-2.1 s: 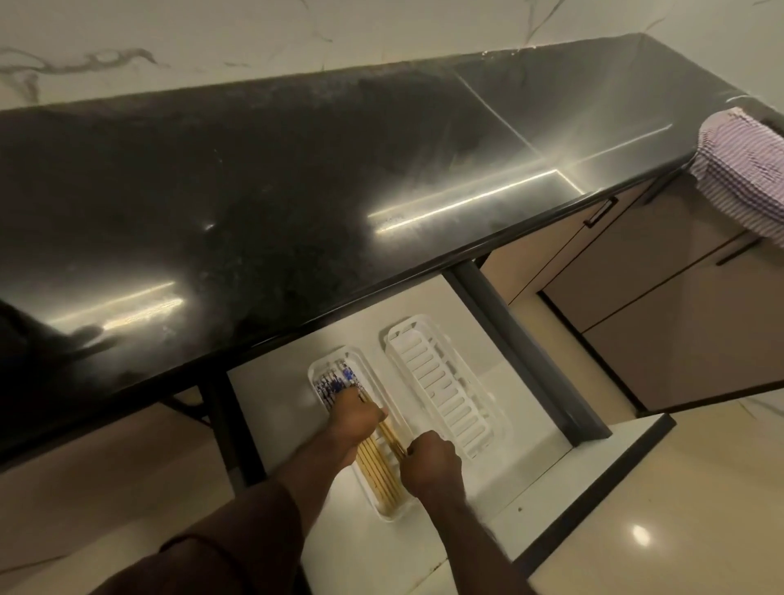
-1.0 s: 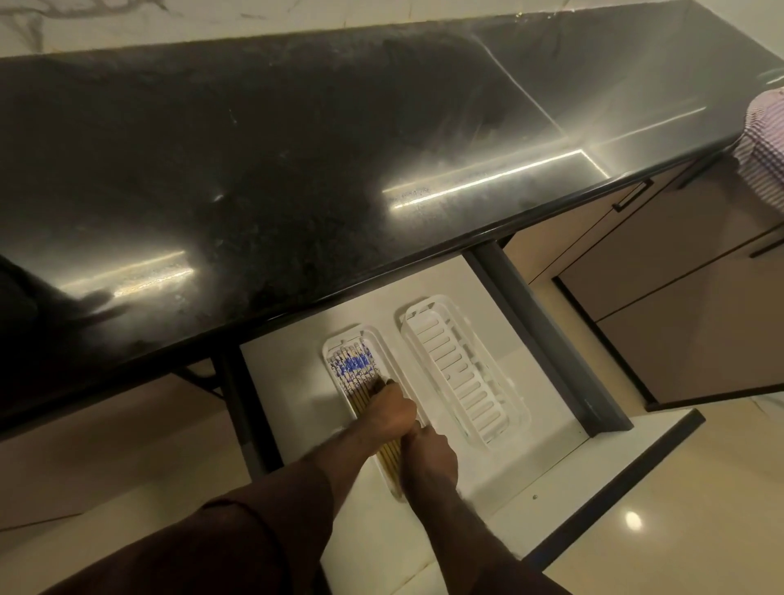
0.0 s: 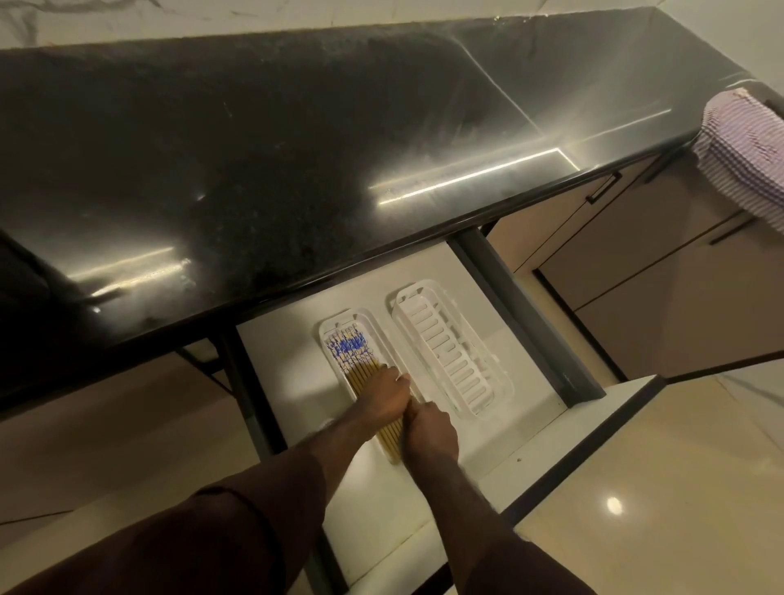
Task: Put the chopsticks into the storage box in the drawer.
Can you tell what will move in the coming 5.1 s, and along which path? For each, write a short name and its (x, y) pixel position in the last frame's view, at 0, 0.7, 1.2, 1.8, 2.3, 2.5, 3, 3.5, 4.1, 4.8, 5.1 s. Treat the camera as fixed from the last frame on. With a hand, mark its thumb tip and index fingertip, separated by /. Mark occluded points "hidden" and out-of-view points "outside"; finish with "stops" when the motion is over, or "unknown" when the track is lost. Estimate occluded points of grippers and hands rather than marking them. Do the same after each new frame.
bunch of wooden chopsticks with blue-white tops: (382, 395) (381, 416) (381, 416) hidden hidden hidden hidden hidden hidden hidden hidden
left hand: (403, 375)/(400, 383) (342, 367)/(350, 350) (120, 495)/(135, 423) outside outside outside outside outside unknown
right hand: (401, 415)/(403, 409) (409, 420)/(409, 386) (270, 514)/(289, 428) outside outside outside outside outside outside outside outside

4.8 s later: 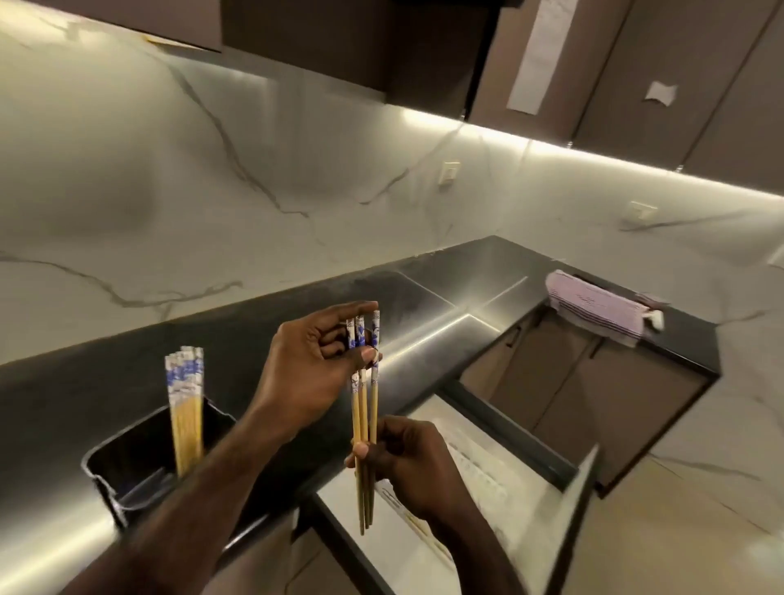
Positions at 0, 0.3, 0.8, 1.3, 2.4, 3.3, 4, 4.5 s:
bunch of wooden chopsticks with blue-white tops: (365, 415) (583, 507) (722, 524) (600, 423) (483, 454) (468, 473) (474, 478) (474, 478)
left hand: (372, 359)/(371, 304) (591, 438)/(588, 380) (732, 462)/(713, 406) (579, 374)/(562, 346) (495, 453)/(486, 439) (483, 450)/(474, 454) (486, 438)/(481, 442) (487, 403)/(475, 398)
right hand: (358, 444)/(353, 443) (546, 524)/(544, 527) (685, 561)/(672, 560) (620, 483)/(613, 486) (509, 482)/(511, 487) (490, 490)/(485, 488) (496, 464)/(490, 459) (491, 409)/(484, 402)

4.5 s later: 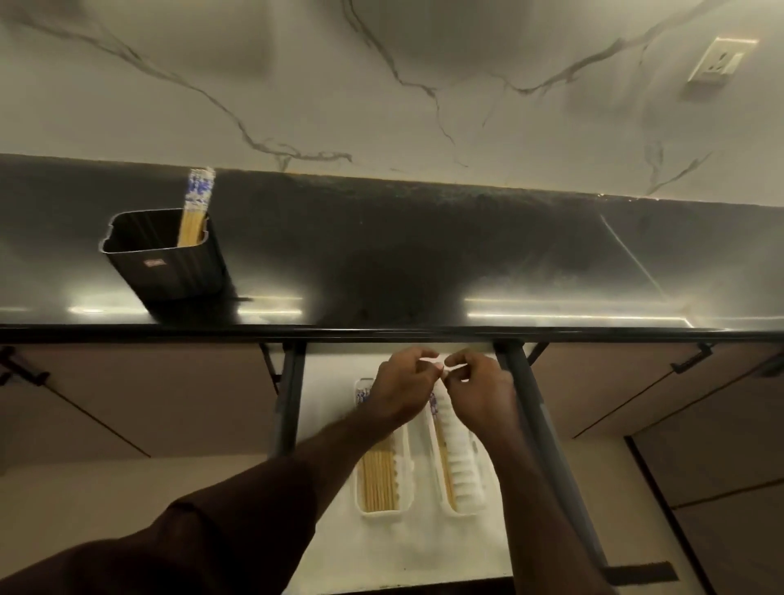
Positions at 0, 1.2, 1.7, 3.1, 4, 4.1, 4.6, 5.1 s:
bunch of wooden chopsticks with blue-white tops: hidden (181, 218) (181, 218) (169, 219) (100, 106) (91, 103) outside outside
left hand: (437, 358)/(438, 348) (69, 202)/(81, 185) (164, 186)/(167, 156) (205, 194)/(210, 177) (112, 35)/(122, 7) (94, 22)/outside outside outside
right hand: (447, 371)/(448, 360) (109, 212)/(116, 198) (156, 201)/(159, 190) (174, 216)/(176, 207) (138, 150)/(135, 138) (129, 163)/(127, 152) (43, 185)/(41, 188) outside

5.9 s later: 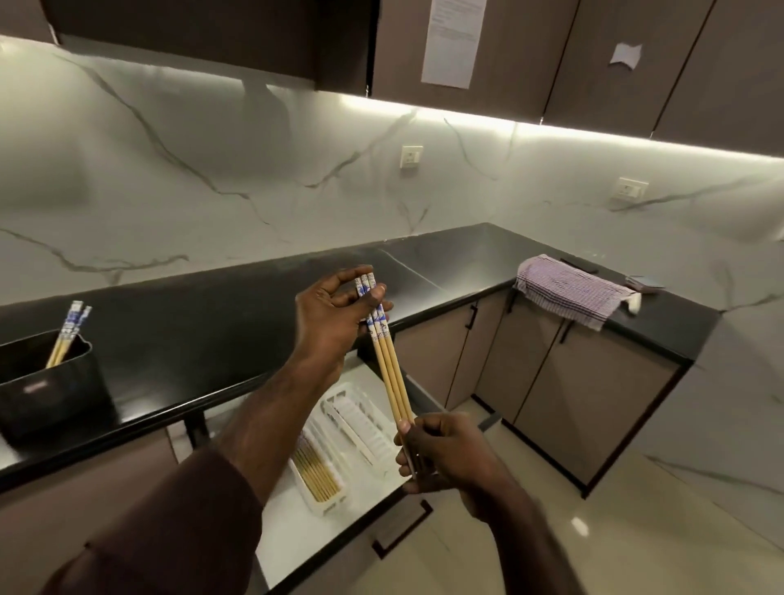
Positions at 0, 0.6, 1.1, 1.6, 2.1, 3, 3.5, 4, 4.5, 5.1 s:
bunch of wooden chopsticks with blue-white tops: (388, 368) (416, 353) (388, 364) (375, 389) (366, 409) (367, 433) stops
left hand: (381, 294)/(374, 271) (405, 300)/(399, 286) (373, 331)/(369, 314) (361, 361)/(357, 354) (354, 379)/(351, 373) (356, 414)/(356, 404) (367, 426)/(364, 424) (367, 425)/(363, 423) (361, 421)/(363, 419) (349, 419)/(354, 405)
right hand: (400, 421)/(396, 446) (427, 393)/(426, 407) (399, 395)/(400, 404) (395, 418)/(392, 423) (376, 434)/(379, 439) (376, 448)/(382, 444) (375, 446)/(378, 442) (373, 447)/(375, 439) (373, 445)/(374, 435) (364, 433)/(371, 419)

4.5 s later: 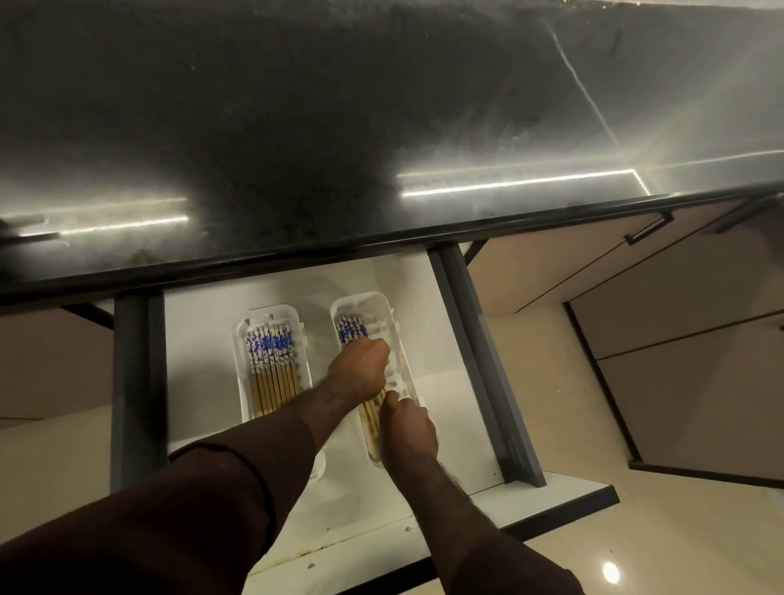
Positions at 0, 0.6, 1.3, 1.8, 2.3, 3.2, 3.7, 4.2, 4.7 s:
left hand: (374, 369)/(380, 362) (341, 390)/(361, 361) (198, 443)/(214, 410) unknown
right hand: (376, 417)/(386, 397) (355, 427)/(380, 400) (252, 487)/(274, 429) outside unknown

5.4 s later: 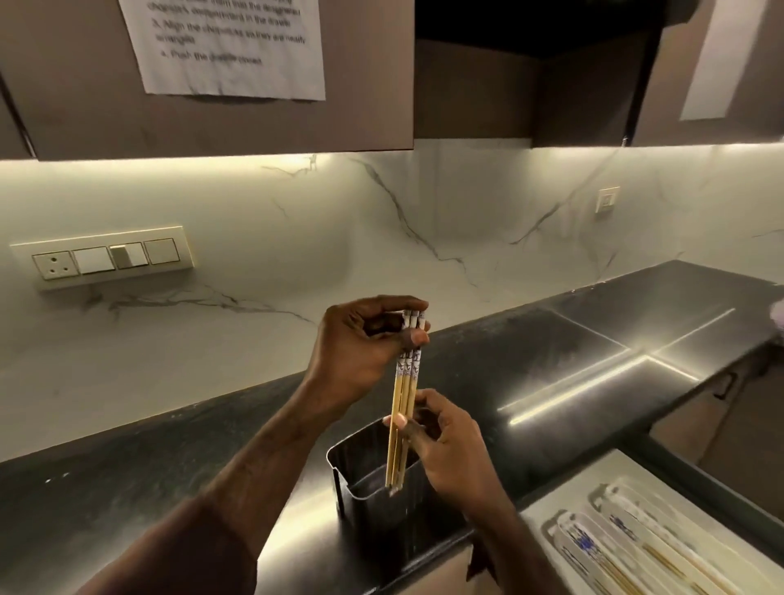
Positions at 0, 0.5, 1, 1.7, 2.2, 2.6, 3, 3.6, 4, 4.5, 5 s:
bunch of wooden chopsticks with blue-white tops: (403, 400) (630, 526) outside outside outside outside outside (723, 500) (700, 528) (694, 544) (686, 548)
left hand: (425, 339)/(425, 301) (669, 416)/(678, 353) outside outside outside outside (757, 393)/(736, 376) (689, 453)/(658, 436) (688, 503)/(666, 491) (685, 528)/(666, 524) (679, 530)/(647, 520)
right hand: (394, 421)/(392, 403) (599, 566)/(586, 557) outside outside outside outside outside (775, 543)/(777, 550) (754, 563)/(761, 571) (732, 563)/(732, 553) (719, 571)/(716, 562)

